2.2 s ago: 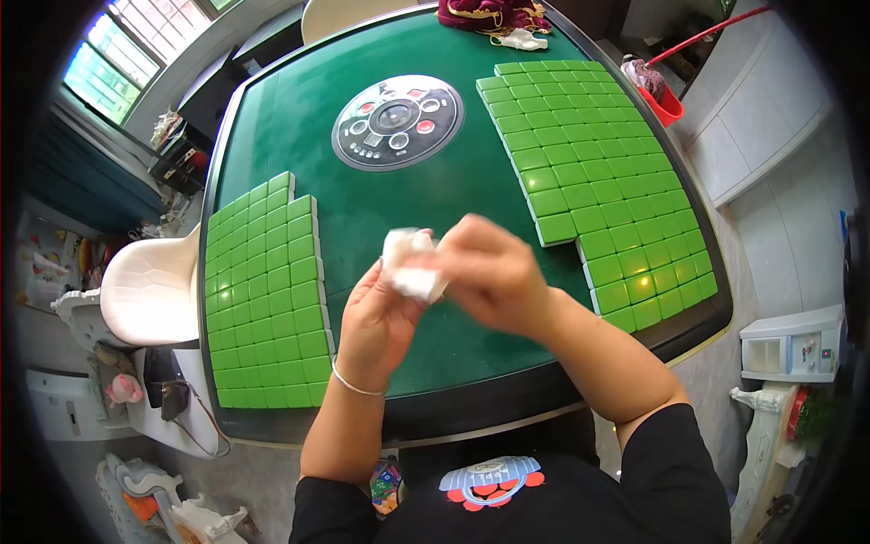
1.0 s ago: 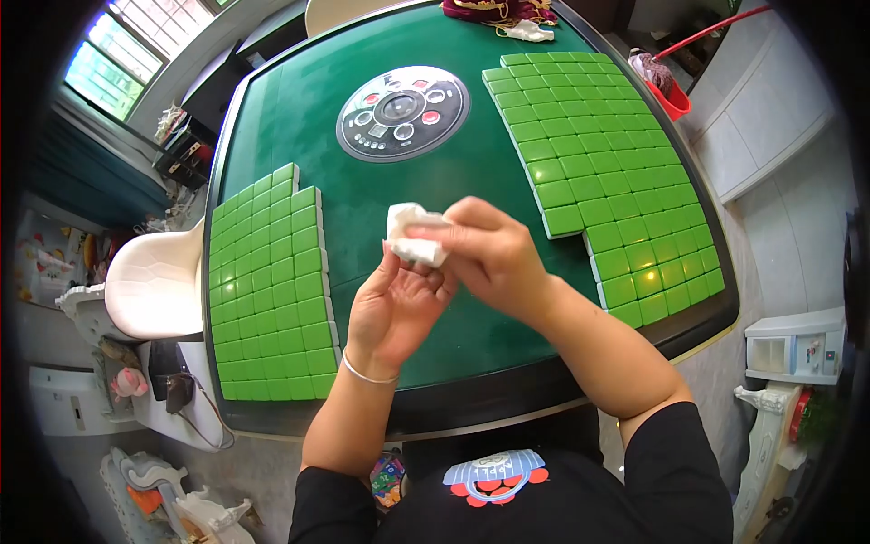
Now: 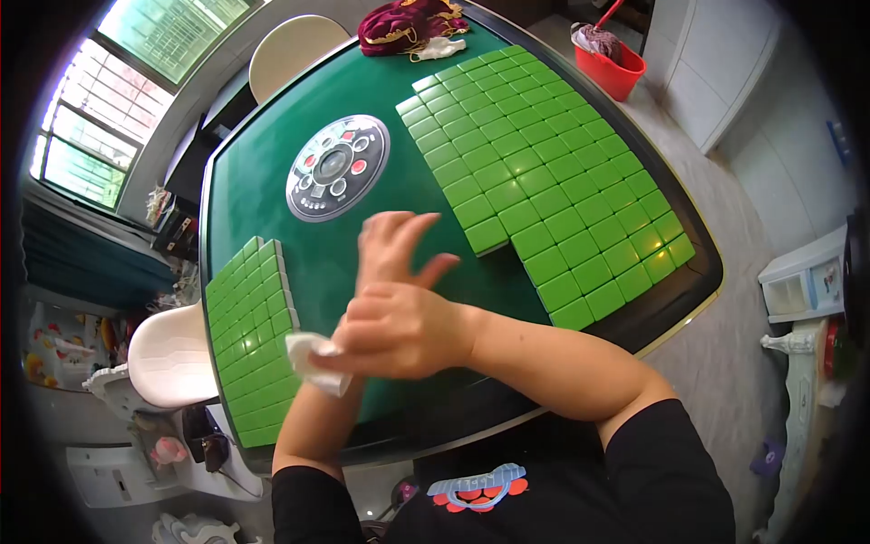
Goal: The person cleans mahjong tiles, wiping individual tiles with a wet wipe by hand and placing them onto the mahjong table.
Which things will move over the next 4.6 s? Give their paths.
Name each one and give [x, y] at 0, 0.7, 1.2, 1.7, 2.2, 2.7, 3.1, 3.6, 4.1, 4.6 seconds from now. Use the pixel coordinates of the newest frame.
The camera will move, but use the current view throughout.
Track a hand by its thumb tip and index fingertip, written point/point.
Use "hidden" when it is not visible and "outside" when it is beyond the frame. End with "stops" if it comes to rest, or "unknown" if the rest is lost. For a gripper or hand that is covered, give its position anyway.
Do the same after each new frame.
white wet wipe: [317, 362] [326, 280] [324, 301] [324, 302] [344, 252] [333, 292] [335, 275] [342, 258] [348, 255] [325, 326]
green-backed mahjong tile: [487, 234] [356, 310] [326, 318] [343, 323] [338, 315] [339, 315] [333, 317] [330, 320] [330, 310] [319, 350]
left hand: [449, 263]/[432, 216] [375, 309]/[346, 285] [353, 316]/[326, 294] [359, 318]/[317, 293] [312, 314]/[345, 294] [363, 318]/[339, 303] [356, 317]/[331, 307] [350, 321]/[327, 301] [357, 317]/[330, 285] [365, 319]/[301, 288]
right hand: [355, 365]/[326, 360] [353, 293]/[332, 288] [349, 312]/[324, 302] [346, 314]/[322, 305] [356, 269]/[339, 258] [355, 305]/[329, 295] [358, 290]/[336, 283] [362, 276]/[345, 268] [360, 276]/[353, 267] [351, 337]/[323, 327]

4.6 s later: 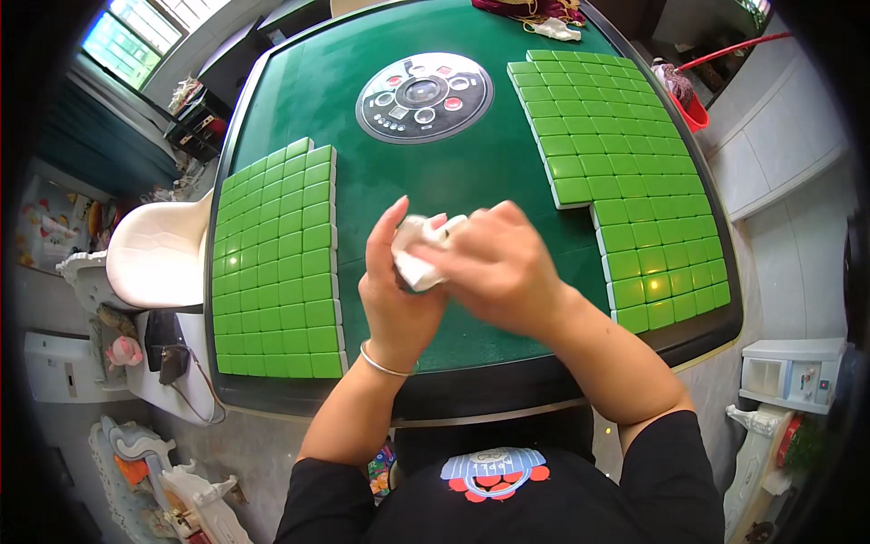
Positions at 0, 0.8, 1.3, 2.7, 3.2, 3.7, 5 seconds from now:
white wet wipe: [419, 252] [473, 181] [469, 186] [430, 213] [468, 181] [438, 228] [435, 227]
green-backed mahjong tile: [406, 279] hidden hidden [322, 138] stops
green-backed mahjong tile: [572, 190] [572, 190] [572, 190] [436, 258] [413, 221] hidden [429, 263]
left hand: [455, 259]/[403, 197] [319, 139]/[333, 118] [333, 140]/[321, 132] [462, 259]/[436, 227] [416, 231]/[420, 211] [430, 250]/[437, 210] [393, 230]/[437, 215]
right hand: [444, 275]/[421, 252] [483, 204]/[481, 197] [479, 210]/[480, 198] [453, 237]/[435, 219] [476, 206]/[467, 189] [451, 247]/[438, 233] [456, 246]/[434, 230]

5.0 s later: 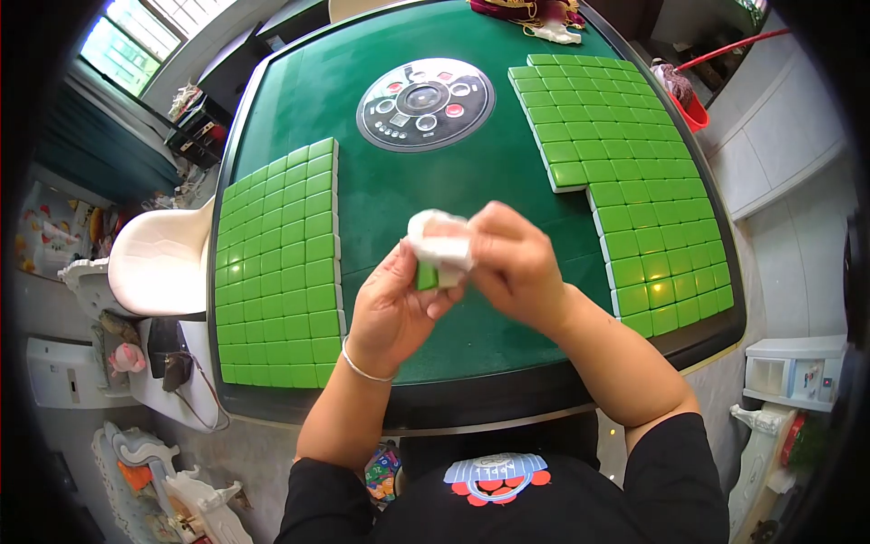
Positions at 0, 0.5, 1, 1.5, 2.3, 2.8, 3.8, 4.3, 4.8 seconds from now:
white wet wipe: [439, 239] [432, 257] [447, 239] [444, 238] [463, 220] [436, 250] [466, 200] [516, 151] [627, 114]
green-backed mahjong tile: [434, 275] [443, 231] [440, 270] [441, 266] [443, 261] [432, 288] [378, 277] [382, 378] hidden
left hand: [397, 242]/[441, 227] [399, 257]/[443, 221] [448, 273]/[444, 219] [416, 259]/[444, 228] [418, 241]/[447, 219] [424, 265]/[455, 237] [363, 261]/[381, 241] [382, 363]/[385, 348] [568, 197]/[554, 166]
right hand: [460, 258]/[438, 243] [452, 279]/[430, 262] [460, 257]/[450, 249] [464, 255]/[445, 239] [478, 239]/[466, 222] [450, 275]/[442, 266] [482, 214]/[475, 205] [522, 166]/[520, 153] [631, 117]/[622, 105]

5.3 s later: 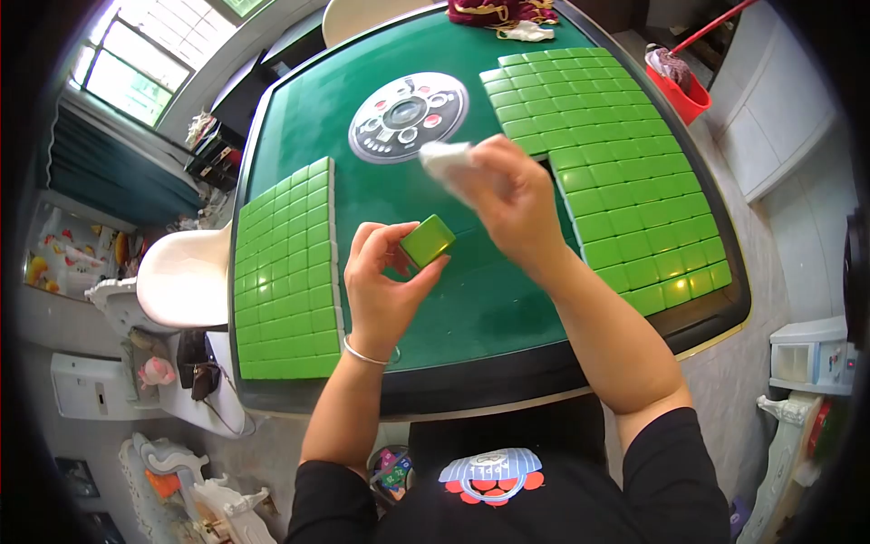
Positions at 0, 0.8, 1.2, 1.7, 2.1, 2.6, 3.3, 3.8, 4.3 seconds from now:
white wet wipe: [447, 163] [418, 205] [409, 216] [409, 217] [376, 258] [418, 198] [420, 204] [431, 187] [382, 242]
green-backed mahjong tile: [427, 241] [380, 257] [382, 255] [401, 257] [387, 239] [380, 255] [384, 262] [383, 250] [395, 287]
left hand: [439, 259]/[416, 232] [408, 266]/[388, 246] [373, 271]/[393, 236] [381, 255]/[403, 239] [374, 260]/[394, 241] [378, 256]/[397, 231] [416, 271]/[389, 252] [367, 252]/[388, 228] [376, 253]/[408, 257]
right hand: [454, 173]/[454, 160] [431, 221]/[418, 210] [414, 228]/[411, 223] [417, 239]/[407, 226] [402, 270]/[379, 253] [430, 219]/[415, 202] [425, 233]/[417, 219] [431, 212]/[429, 198] [396, 260]/[383, 252]

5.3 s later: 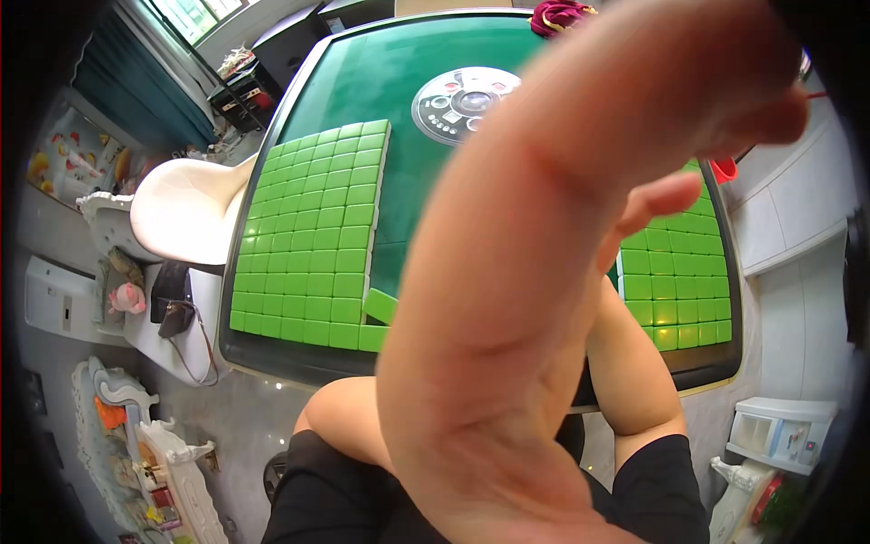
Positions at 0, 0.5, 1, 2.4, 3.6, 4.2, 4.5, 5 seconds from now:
white wet wipe: hidden hidden [661, 148] [484, 220] [520, 199] [487, 225] [536, 196] [488, 235]
green-backed mahjong tile: [593, 172] [593, 172] [593, 172] hidden [496, 210] [507, 208] [510, 220] hidden
left hand: [641, 432]/[678, 280] [696, 335]/[717, 244] [769, 229]/[787, 161] [463, 211]/[502, 214] [453, 210]/[481, 191] [500, 250]/[489, 206] [509, 254]/[489, 198] [499, 254]/[478, 201]
right hand: [516, 205]/[520, 203] [592, 158]/[581, 156] [662, 141]/[645, 142] [502, 227]/[493, 215] [519, 206]/[515, 190] [497, 238]/[486, 223] [539, 205]/[536, 188] [499, 255]/[491, 230]

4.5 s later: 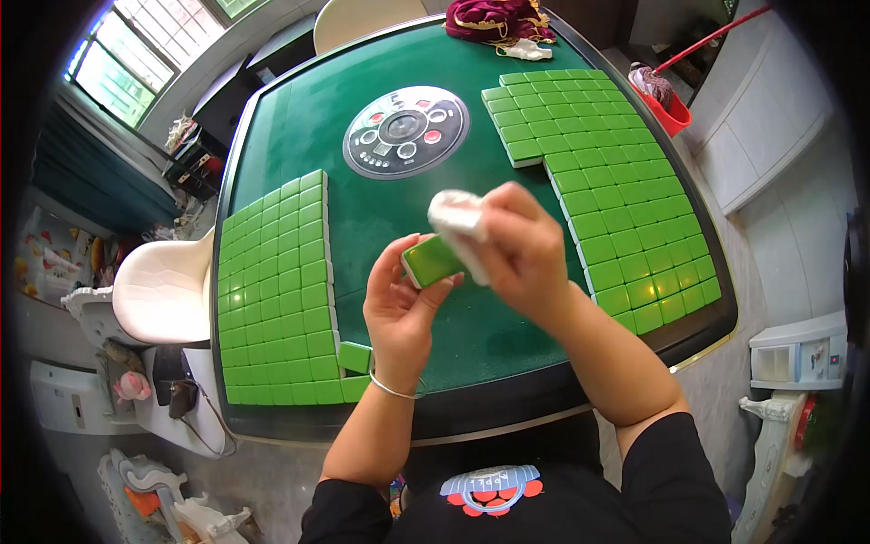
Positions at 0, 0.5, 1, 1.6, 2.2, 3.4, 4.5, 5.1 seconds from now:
white wet wipe: [458, 226] [417, 280] [413, 278] [470, 204] [516, 174] [453, 210] [445, 223] [460, 213]
green-backed mahjong tile: [432, 261] hidden hidden [366, 333] hidden [348, 338] stops
green-backed mahjong tile: [525, 151] [525, 151] [525, 151] [525, 151] [525, 151] [433, 271] [441, 279] [442, 281]
left hand: [450, 288]/[416, 238] [442, 288]/[401, 247] [437, 274]/[387, 234] [376, 344]/[376, 322] [484, 195]/[481, 164] [444, 286]/[422, 256] [408, 264]/[434, 256] [417, 277]/[430, 254]
right hand: [464, 233]/[454, 218] [436, 295]/[417, 275] [432, 288]/[418, 278] [471, 211]/[468, 202] [510, 178]/[513, 167] [461, 234]/[452, 220] [451, 239]/[441, 227] [454, 228]/[452, 218]

